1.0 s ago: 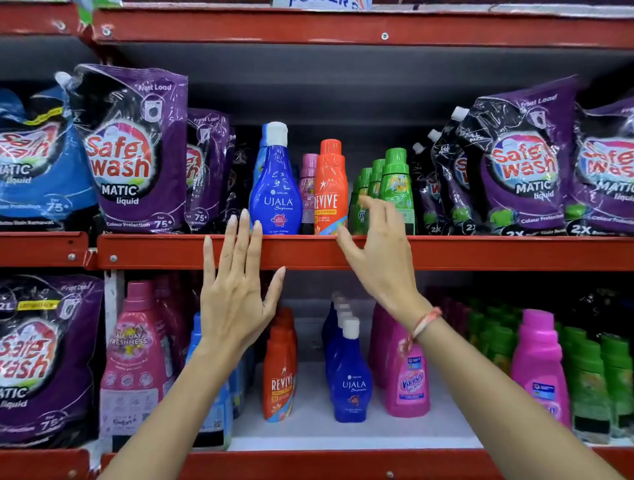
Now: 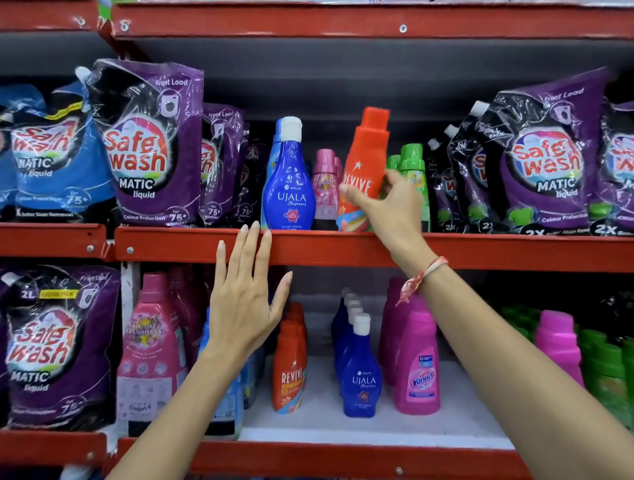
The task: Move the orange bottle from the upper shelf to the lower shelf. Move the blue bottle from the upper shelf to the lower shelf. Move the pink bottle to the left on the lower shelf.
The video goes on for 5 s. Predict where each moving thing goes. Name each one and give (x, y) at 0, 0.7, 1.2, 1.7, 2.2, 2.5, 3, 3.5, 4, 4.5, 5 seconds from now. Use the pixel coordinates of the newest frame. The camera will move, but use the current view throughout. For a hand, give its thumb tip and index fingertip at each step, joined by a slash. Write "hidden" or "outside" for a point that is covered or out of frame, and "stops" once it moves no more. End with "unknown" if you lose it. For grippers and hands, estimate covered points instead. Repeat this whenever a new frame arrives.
orange Revive bottle: (364, 173) (323, 358) (300, 389) stops
dark blue Ujala bottle with white cap: (289, 182) (289, 182) (289, 182) (289, 182) (287, 179) (290, 177) (355, 183) (371, 352) (365, 389) stops
pink Vanish bottle: (560, 356) (560, 356) (560, 356) (560, 356) (560, 356) (560, 356) (560, 356) (560, 356) (560, 356) (560, 356) (555, 378)
left hand: (286, 270)/(263, 231) (274, 426)/(258, 383) (273, 448)/(261, 430) (278, 442)/(260, 444) (276, 440)/(251, 445) (276, 437)/(250, 443) (279, 440)/(256, 449) (280, 440)/(250, 453) (280, 442)/(251, 454) (282, 443)/(250, 455) (284, 443)/(247, 459)
right hand: (340, 185)/(361, 181) (304, 377)/(324, 359) (282, 410)/(306, 392) (304, 319)/(318, 307) (264, 196)/(317, 189) (259, 205)/(311, 193) (312, 202)/(364, 186) (342, 375)/(384, 331) (339, 420)/(378, 378) (450, 393)/(487, 386) (520, 402)/(588, 406)

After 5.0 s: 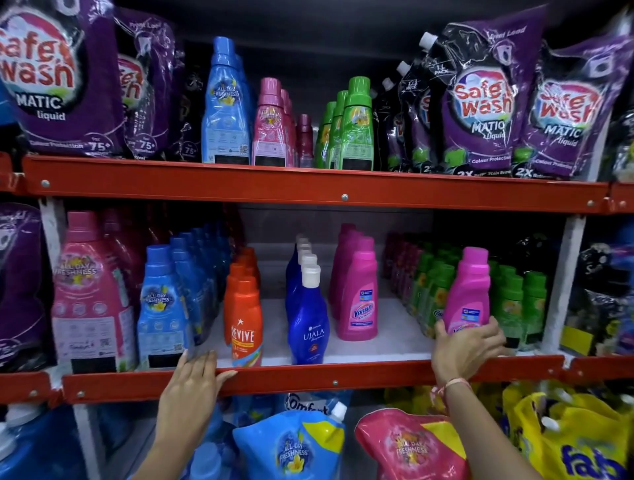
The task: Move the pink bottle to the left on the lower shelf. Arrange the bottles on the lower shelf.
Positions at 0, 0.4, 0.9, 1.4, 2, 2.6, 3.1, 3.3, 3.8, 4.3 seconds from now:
orange Revive bottle: (246, 324) (246, 324) (246, 324) (246, 324) (234, 325) stops
pink Vanish bottle: (468, 302) (432, 303) (363, 304) (360, 302) (360, 302) (360, 302) (360, 302) (360, 302) (360, 302) (367, 305)
left hand: (232, 367)/(199, 384) (232, 365)/(200, 384) (232, 364)/(201, 383) (218, 336)/(229, 337) (200, 311)/(239, 322) (222, 318)/(246, 311) (281, 308)/(290, 328) (273, 304)/(297, 321) (302, 320)/(327, 327) (341, 299)/(352, 320)
right hand: (440, 323)/(490, 323) (408, 319)/(453, 313) (345, 323)/(379, 307) (337, 306)/(341, 298) (255, 302)/(236, 324) (300, 295)/(282, 297) (325, 303)/(320, 310) (335, 304)/(315, 328) (388, 302)/(380, 302) (400, 299)/(376, 325)

